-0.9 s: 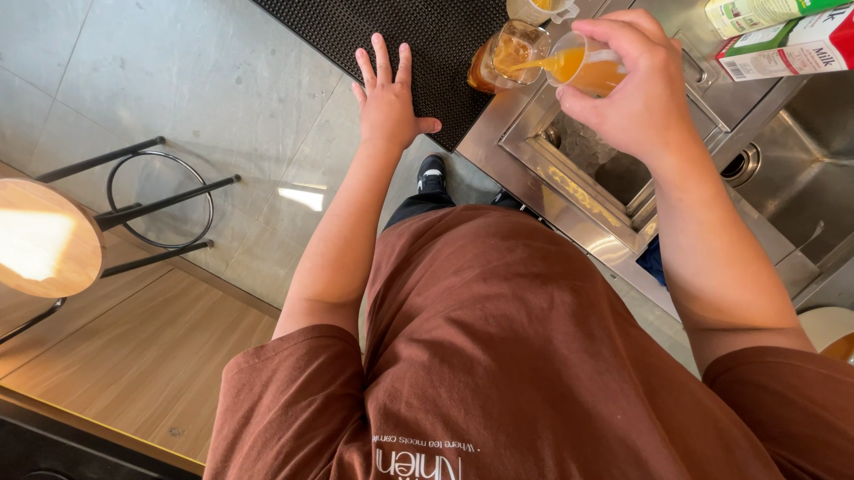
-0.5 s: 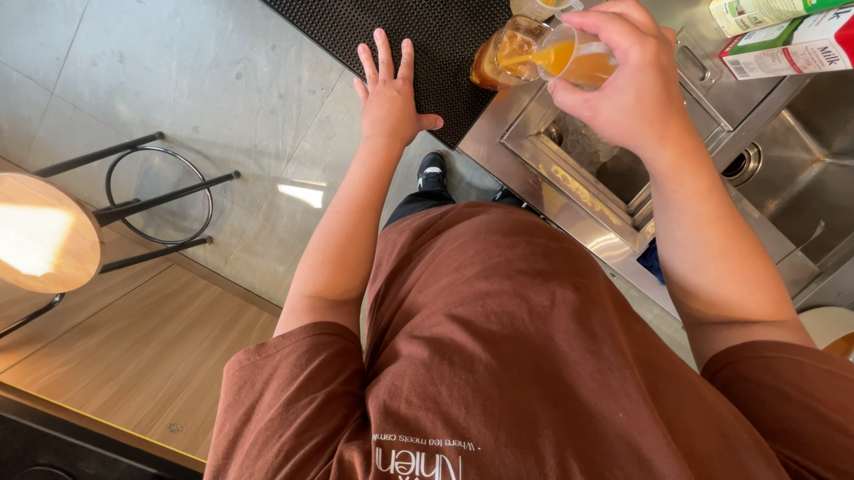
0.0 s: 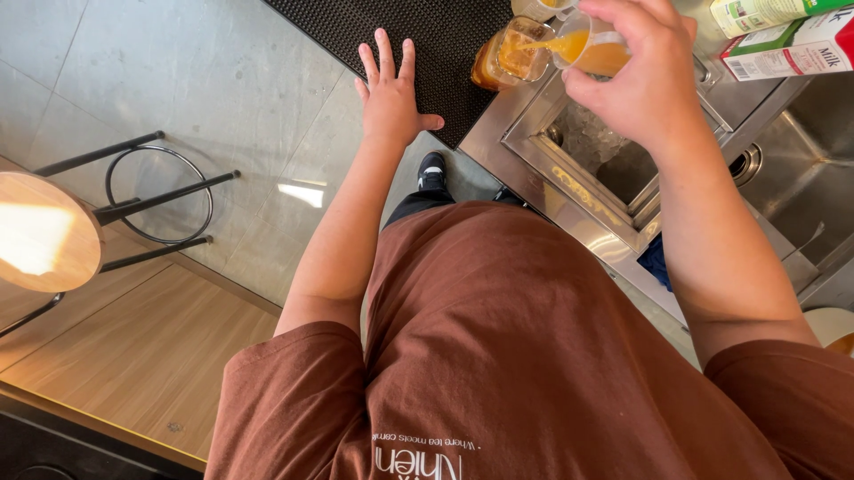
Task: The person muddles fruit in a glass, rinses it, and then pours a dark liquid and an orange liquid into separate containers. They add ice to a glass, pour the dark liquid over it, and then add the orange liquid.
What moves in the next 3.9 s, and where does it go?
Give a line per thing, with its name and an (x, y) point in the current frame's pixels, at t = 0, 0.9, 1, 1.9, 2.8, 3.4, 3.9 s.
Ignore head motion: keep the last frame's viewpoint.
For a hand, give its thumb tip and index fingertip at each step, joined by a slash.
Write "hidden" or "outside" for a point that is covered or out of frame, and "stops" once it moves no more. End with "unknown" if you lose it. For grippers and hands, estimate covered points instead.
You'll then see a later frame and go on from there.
square drinking glass with ice: (512, 55) (512, 55) (512, 55) (524, 54) (473, 128) (711, 152) outside
small clear plastic measuring cup: (591, 45) (574, 38) (574, 36) hidden (487, 43) stops
left hand: (442, 126)/(406, 41) (441, 127)/(406, 41) (442, 127)/(406, 41) (515, 97)/(516, 33) (483, 163)/(464, 104) (660, 188)/(656, 132) outside
right hand: (572, 73)/(580, 11) (555, 64)/(557, 9) (557, 62)/(559, 8) unknown

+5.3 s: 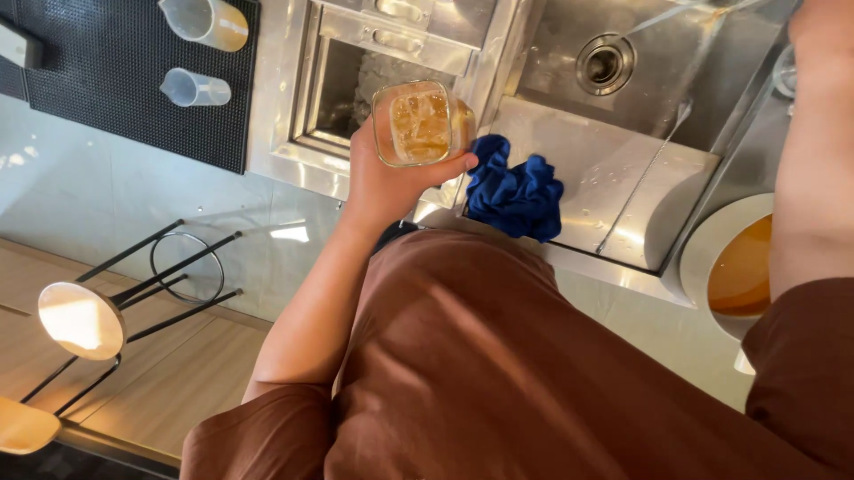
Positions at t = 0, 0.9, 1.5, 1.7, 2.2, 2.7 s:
square drinking glass with ice: (419, 124) (80, 151) (108, 128) (120, 135) (166, 135) (225, 118)
metal ice scoop: hidden (368, 110) (417, 80) (403, 84) (363, 97) (407, 105)
left hand: (479, 160)/(427, 107) (138, 166)/(88, 114) (147, 147)/(125, 101) (166, 152)/(135, 106) (205, 153)/(176, 102) (235, 132)/(221, 87)
right hand: outside/(777, 9) (383, 119)/(393, 122) (426, 110)/(429, 101) (422, 83)/(416, 83) (387, 86)/(382, 94) (431, 87)/(431, 93)

